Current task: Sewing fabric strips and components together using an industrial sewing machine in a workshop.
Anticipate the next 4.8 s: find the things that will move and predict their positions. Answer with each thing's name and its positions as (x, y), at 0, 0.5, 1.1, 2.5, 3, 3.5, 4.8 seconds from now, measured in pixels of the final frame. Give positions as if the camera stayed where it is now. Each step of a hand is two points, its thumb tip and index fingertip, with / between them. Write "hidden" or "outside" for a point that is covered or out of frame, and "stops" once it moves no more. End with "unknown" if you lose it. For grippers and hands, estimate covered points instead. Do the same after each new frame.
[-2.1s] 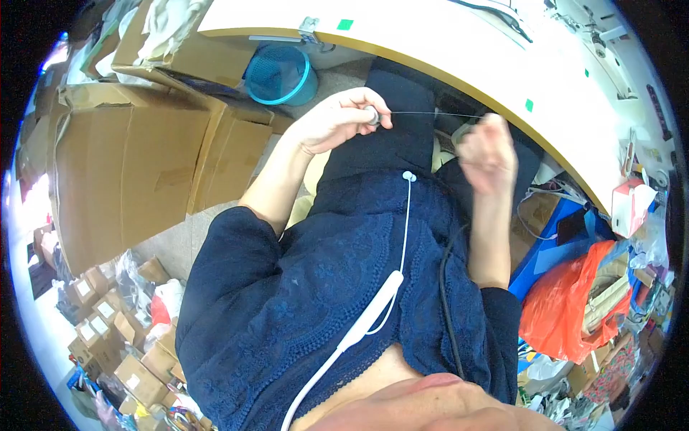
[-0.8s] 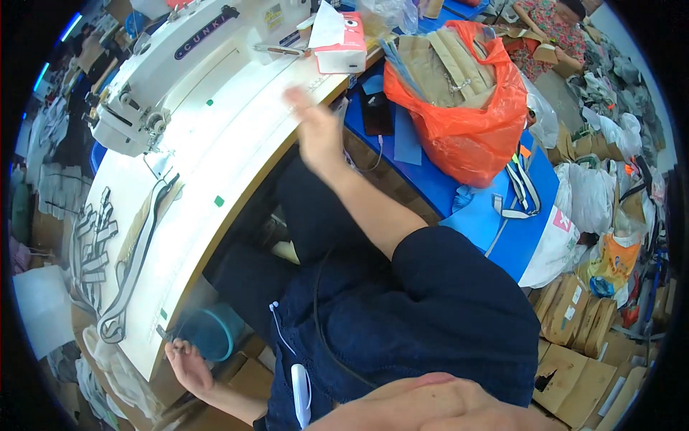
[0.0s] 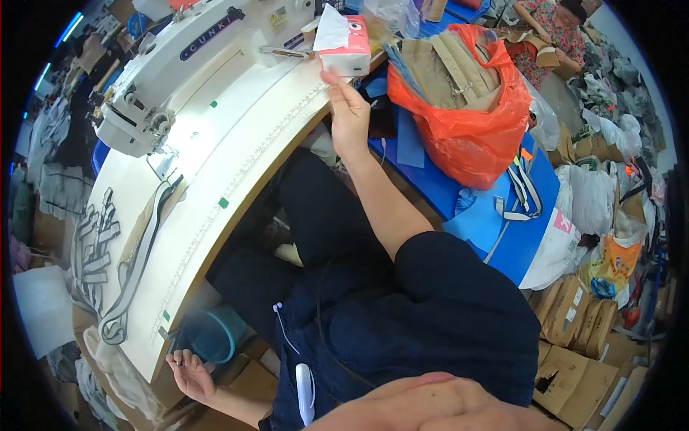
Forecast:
metal bobbin case: hidden hidden hidden hidden hidden (191, 351) (214, 370)
small grey parts drawer: (173, 347) (173, 347) (173, 347) (173, 347) (173, 347) (177, 345) (189, 358)
left hand: (174, 367)/(170, 358) (209, 327)/(207, 320) (221, 328)/(219, 318) (210, 357)/(211, 361) (193, 347)/(199, 346) (169, 353)/(187, 348) (194, 371)/(206, 359)
right hand: (326, 87)/(316, 76) (238, 308)/(234, 322) (232, 286)/(205, 262) (237, 268)/(222, 267) (241, 255)/(229, 253) (237, 280)/(228, 279) (191, 356)/(175, 358)

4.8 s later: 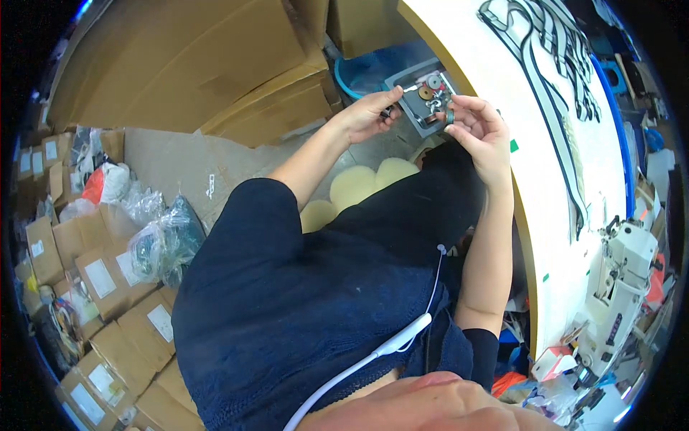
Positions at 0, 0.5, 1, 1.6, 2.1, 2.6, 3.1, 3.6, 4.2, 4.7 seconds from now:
silver bobbin: hidden hidden (401, 66) (434, 80) hidden hidden hidden hidden hidden hidden
metal bobbin case: (385, 112) (386, 111) hidden hidden hidden hidden hidden hidden hidden (365, 57)
gold bobbin with green thread: (449, 116) (564, 199) (559, 191) (555, 187) (553, 186) (552, 185) (552, 185) (551, 187) (550, 185) hidden
gold bobbin: (426, 93) (426, 93) (426, 93) (426, 93) hidden hidden hidden hidden (428, 86) (408, 69)
small grey parts drawer: (426, 97) (429, 96) (430, 103) (430, 103) (430, 103) (430, 103) (430, 103) (430, 103) (430, 103) (415, 83)
left hand: (400, 86)/(402, 106) (393, 84)/(398, 103) (399, 61)/(411, 50) (426, 87)/(433, 77) (424, 79)/(422, 74) (420, 87)/(418, 83) (419, 87)/(423, 78) (415, 87)/(421, 83) (421, 86)/(433, 76) (398, 75)/(409, 63)
right hand: (448, 127)/(452, 96) (561, 208)/(574, 189) (555, 192)/(564, 182) (550, 190)/(561, 179) (546, 188)/(561, 176) (543, 188)/(558, 177) (543, 187)/(557, 177) (543, 190)/(558, 179) (542, 186)/(558, 174) (418, 101)/(420, 73)

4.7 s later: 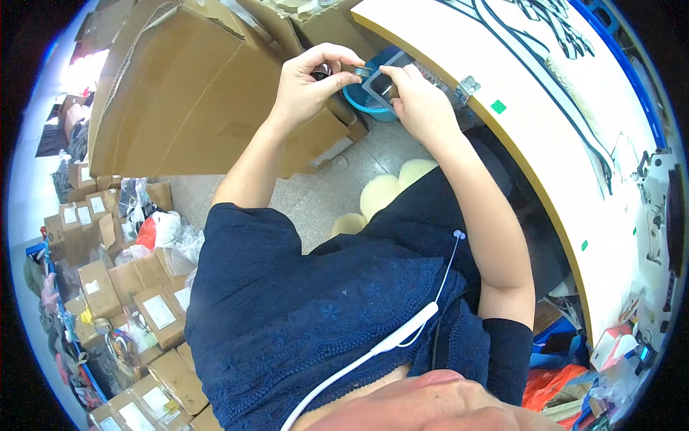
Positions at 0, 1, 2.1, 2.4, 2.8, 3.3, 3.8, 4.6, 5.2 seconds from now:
metal bobbin case: (321, 73) hidden (421, 107) (428, 128) (426, 136) hidden hidden hidden hidden
gold bobbin: (361, 69) (415, 128) (413, 107) (421, 127) (420, 137) (389, 127) hidden hidden hidden
small grey parts drawer: (390, 80) (405, 87) (405, 87) (405, 87) (405, 87) (409, 84) hidden hidden hidden
left hand: (356, 78)/(359, 64) (404, 103)/(418, 84) (411, 107)/(424, 94) (414, 118)/(431, 108) (417, 133)/(436, 124) (391, 123)/(380, 93) (433, 92)/(434, 84) (540, 135)/(544, 136) (525, 164)/(526, 162)
right hand: (395, 95)/(387, 69) (412, 141)/(414, 111) (438, 133)/(439, 128) (455, 126)/(455, 127) (451, 128)/(455, 132) (521, 131)/(525, 110) (600, 227)/(606, 215) (605, 246)/(609, 243) (604, 250)/(609, 246)

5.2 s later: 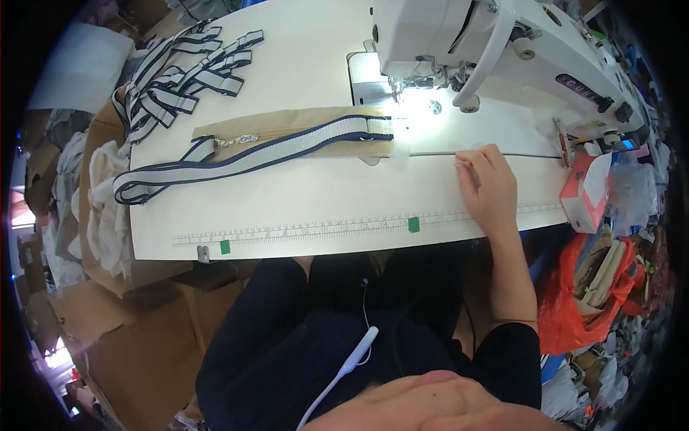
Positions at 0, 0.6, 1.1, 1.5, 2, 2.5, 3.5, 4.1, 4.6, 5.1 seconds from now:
beige and blue zipper panel with striped strap: (293, 138) (293, 138) (273, 140) (297, 132) (295, 124) (296, 117) (292, 110) (269, 131) (305, 140) (300, 139)
left hand: (337, 184)/(342, 175) (362, 209)/(364, 199) (362, 140)/(372, 127) (386, 136)/(391, 126) (384, 116)/(386, 109) (385, 114)/(386, 107) (386, 100)/(389, 89) (372, 129)/(370, 115) (217, 158)/(211, 123) (222, 178)/(223, 158)
right hand: (463, 167)/(464, 158) (461, 161)/(463, 155) (460, 162)/(461, 155) (430, 131)/(429, 121) (418, 130)/(410, 116) (424, 129)/(412, 119) (427, 123)/(411, 115) (413, 133)/(404, 116) (419, 157)/(414, 134) unknown

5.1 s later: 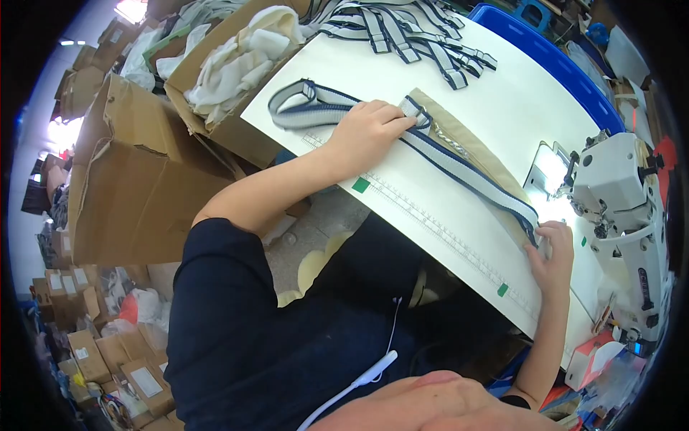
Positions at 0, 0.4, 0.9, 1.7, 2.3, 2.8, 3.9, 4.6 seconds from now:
beige and blue zipper panel with striped strap: (468, 164) (468, 166) (465, 175) (475, 146) (475, 146) (475, 146) (475, 146) (466, 136)
beige fabric strip: hidden hidden hidden hidden (219, 32) (274, 37) (240, 58) (469, 219)
left hand: (395, 133)/(410, 121) (393, 136)/(412, 123) (420, 112)/(426, 90) (370, 56)/(375, 38) (204, 23)/(201, 26) (260, 51)/(259, 42) (340, 35)/(321, 35) (531, 254)/(541, 229)

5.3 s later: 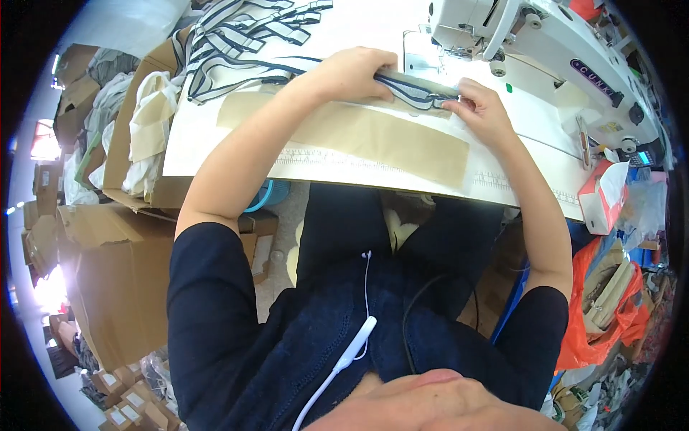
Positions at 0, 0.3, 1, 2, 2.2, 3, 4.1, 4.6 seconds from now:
beige and blue zipper panel with striped strap: (393, 86) (370, 77) (376, 140) (344, 77) (337, 78) (335, 79) (363, 82) (363, 82)
light blue fabric piece: hidden hidden hidden hidden (491, 366) (484, 361) (502, 272) (446, 233)
left hand: (389, 94)/(384, 76) (359, 77)/(350, 71) (356, 153)/(374, 146) (403, 108)/(421, 102) (400, 104)/(418, 98) (401, 104)/(419, 97) (481, 248)/(498, 229) (450, 204)/(448, 203)
right hand: (443, 107)/(454, 100) (454, 101)/(462, 95) (474, 190)/(468, 175) (476, 261)/(474, 250) (509, 333)/(512, 328) (481, 356)/(484, 358) (526, 249)/(524, 227) (479, 255)/(499, 179)

